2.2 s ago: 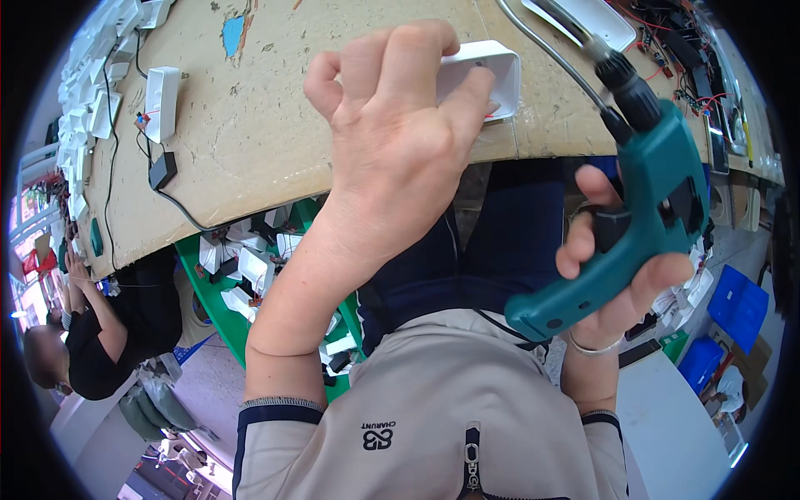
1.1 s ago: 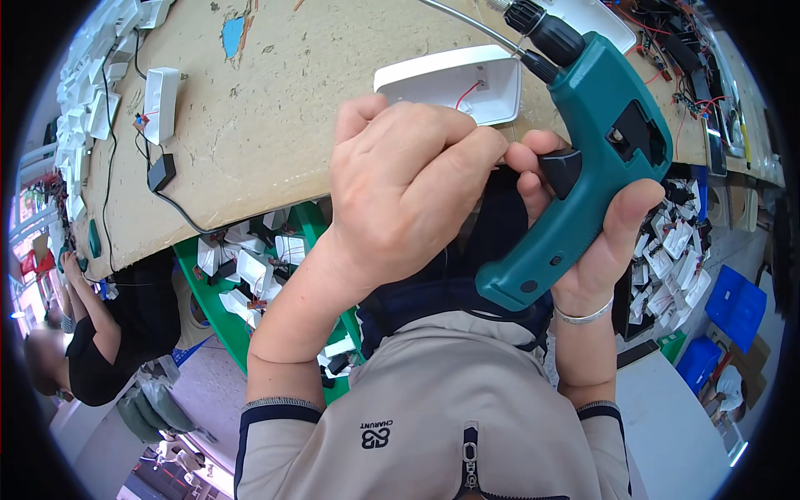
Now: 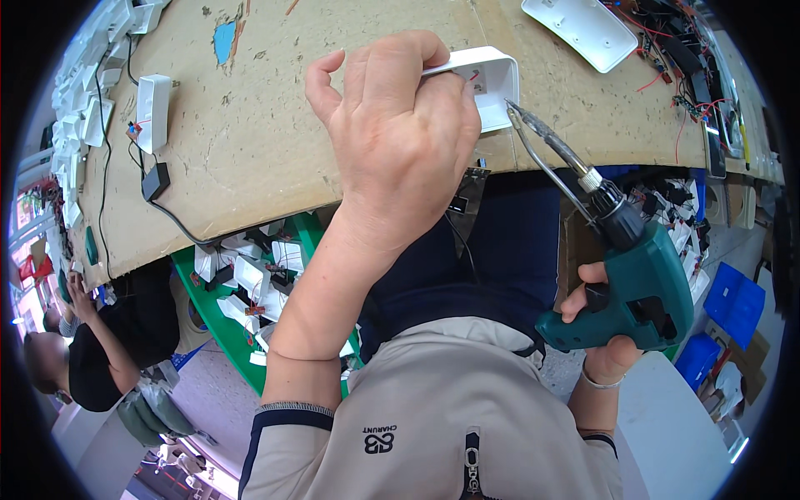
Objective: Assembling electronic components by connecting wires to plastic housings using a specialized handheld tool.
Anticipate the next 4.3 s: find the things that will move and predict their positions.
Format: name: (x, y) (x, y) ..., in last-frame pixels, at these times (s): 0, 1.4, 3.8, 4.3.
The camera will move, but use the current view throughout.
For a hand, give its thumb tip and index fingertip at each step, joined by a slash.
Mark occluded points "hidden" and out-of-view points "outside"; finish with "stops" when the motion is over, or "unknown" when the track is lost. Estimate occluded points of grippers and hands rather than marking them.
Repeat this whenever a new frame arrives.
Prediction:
teal soldering gun: (642, 278) (634, 244) (633, 240) (635, 251)
right hand: (632, 353)/(607, 252) (609, 346)/(612, 218) (598, 344)/(597, 235) (596, 345)/(623, 223)

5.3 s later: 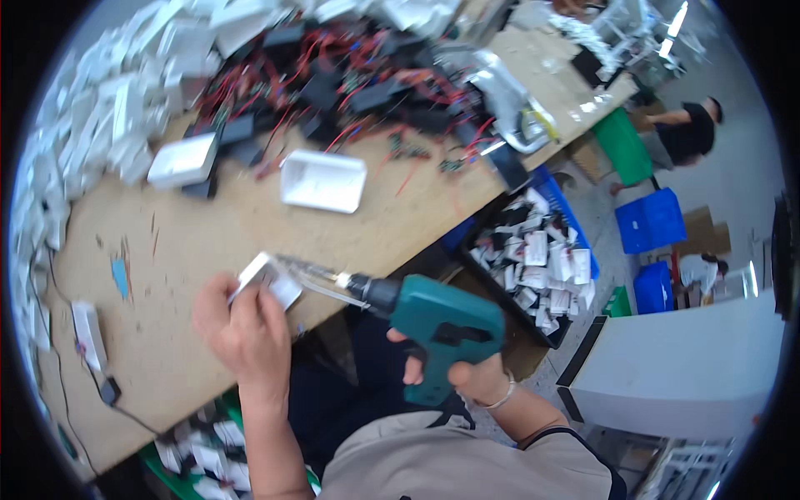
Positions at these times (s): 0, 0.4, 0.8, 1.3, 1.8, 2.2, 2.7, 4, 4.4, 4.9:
teal soldering gun: (438, 322) (443, 334) (488, 308) (502, 293) (485, 286) (497, 281) (508, 261) (503, 274) (505, 275) (500, 269)
white plastic housing: (266, 285) (267, 286) (279, 277) outside hidden hidden hidden hidden hidden hidden
white plastic housing: (182, 161) (182, 161) (182, 161) (182, 161) (182, 161) (182, 161) (193, 177) (277, 251) (272, 256) (272, 256)
black box with wired circuit board: (200, 186) (200, 186) (200, 186) (200, 186) (200, 186) (200, 186) (200, 186) (200, 186) (200, 186) (167, 262)
black box with wired circuit board: hidden hidden hidden hidden hidden hidden hidden (205, 141) (205, 141) (173, 187)
left hand: (257, 296)/(254, 292) (259, 297)/(254, 289) (272, 288)/(267, 279) outside/(175, 493) outside (156, 417)/(146, 393) (187, 177)/(193, 143) (270, 273)/(242, 238) (220, 182)/(202, 169) (155, 211)/(149, 205)
right hand: (462, 376)/(422, 295) (459, 386)/(420, 318) (507, 365)/(452, 303) (534, 335)/(472, 277) (512, 324)/(447, 277) (529, 319)/(467, 271) (535, 301)/(481, 257) (528, 311)/(476, 262) (529, 313)/(478, 264) (523, 305)/(472, 258)

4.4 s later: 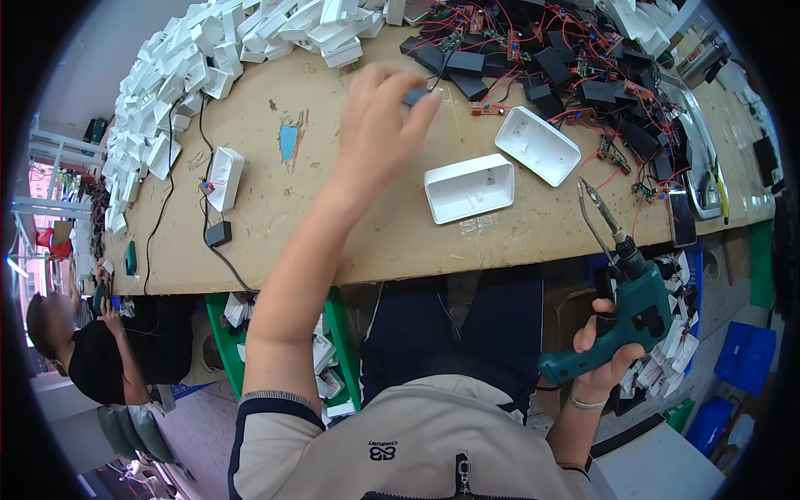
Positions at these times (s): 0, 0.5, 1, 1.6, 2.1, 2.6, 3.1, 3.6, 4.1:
teal soldering gun: (640, 310) (638, 303) (638, 304) (634, 306) (634, 306) (616, 253) (564, 200) (569, 218) (571, 212)
black box with wired circuit board: (414, 95) (354, 147) (289, 217) (298, 261) (313, 255) (331, 247) (352, 237) (362, 241) (368, 241)
black box with wired circuit board: (431, 59) (379, 87) (350, 130) stops
left hand: (438, 101)/(419, 83) (351, 101)/(344, 93) (300, 190)/(306, 187) (326, 195)/(339, 159) (306, 199)/(308, 194) (345, 188)/(336, 184) (448, 222)/(451, 211) (459, 232)/(465, 219) (478, 230)/(483, 217)
right hand: (640, 356)/(622, 288) (640, 346)/(620, 280) (637, 350)/(618, 280) (636, 354)/(616, 283) (636, 356)/(616, 284) (631, 298)/(599, 221) (594, 226)/(546, 171) (597, 254)/(552, 192) (608, 248)/(545, 194)

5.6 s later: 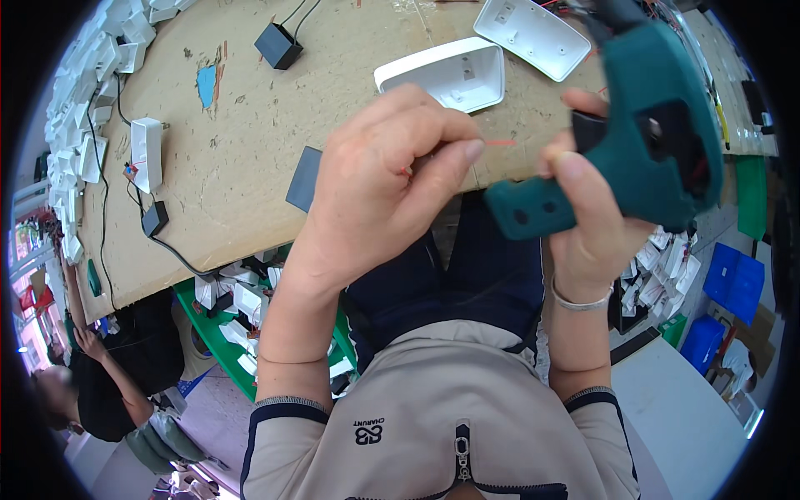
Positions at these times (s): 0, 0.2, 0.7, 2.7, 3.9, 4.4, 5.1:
teal soldering gun: (652, 131) (684, 212) (636, 244) (613, 204) (616, 207) (627, 219) (675, 233)
left hand: (470, 155)/(466, 155) (445, 113)/(443, 103) (448, 81)/(441, 84) (450, 86)/(440, 86) (447, 84)/(437, 84) (450, 84)/(440, 84) (463, 122)/(467, 96)
right hand: (558, 159)/(616, 87) (634, 248)/(669, 169) (606, 294)/(617, 216) (575, 262)/(589, 203) (571, 273)/(592, 194) (598, 280)/(610, 195) (652, 303)/(648, 195)

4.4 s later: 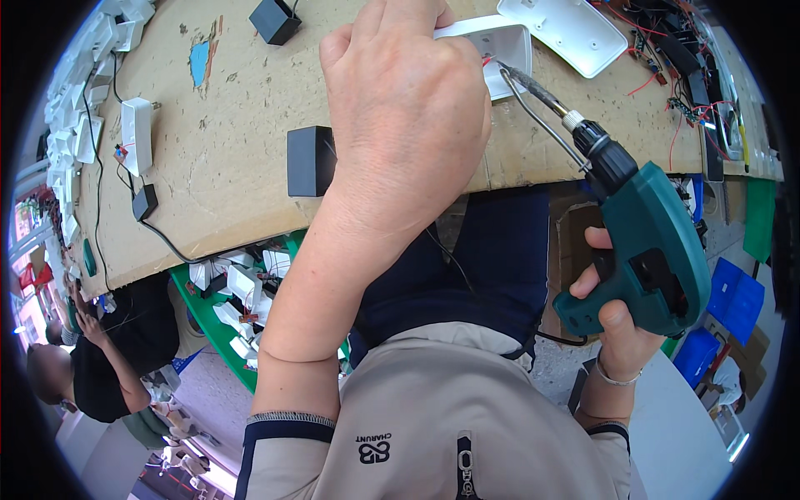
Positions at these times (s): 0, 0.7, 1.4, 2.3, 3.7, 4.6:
teal soldering gun: (650, 244) (698, 269) (687, 271) (656, 248) (644, 219) (641, 229)
white plastic housing: (481, 57) (473, 69) (462, 61) (480, 59) stops
left hand: (470, 70)/(458, 69) (482, 116)/(491, 87) (470, 108)/(486, 98) (494, 76)/(486, 55) (495, 66)/(486, 51) (499, 55)/(487, 44)
right hand: (613, 310)/(632, 212) (664, 341)/(674, 219) (649, 340)/(667, 229) (615, 320)/(621, 219) (599, 284)/(610, 203) (589, 293)/(619, 201)

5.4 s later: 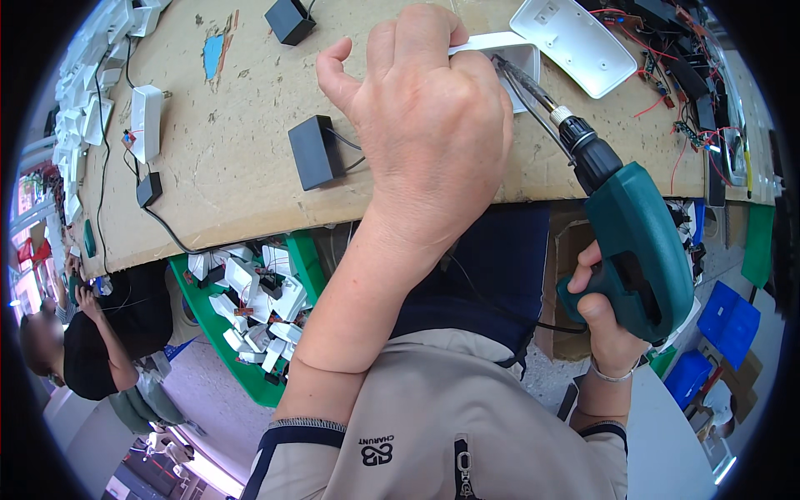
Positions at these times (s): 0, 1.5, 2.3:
teal soldering gun: (638, 244) (685, 302) (688, 290)
left hand: (510, 65)/(495, 57) (471, 109)/(451, 51) (235, 330)/(216, 273)
right hand: (574, 302)/(597, 239) (648, 348)/(662, 265) (654, 343)/(676, 236)

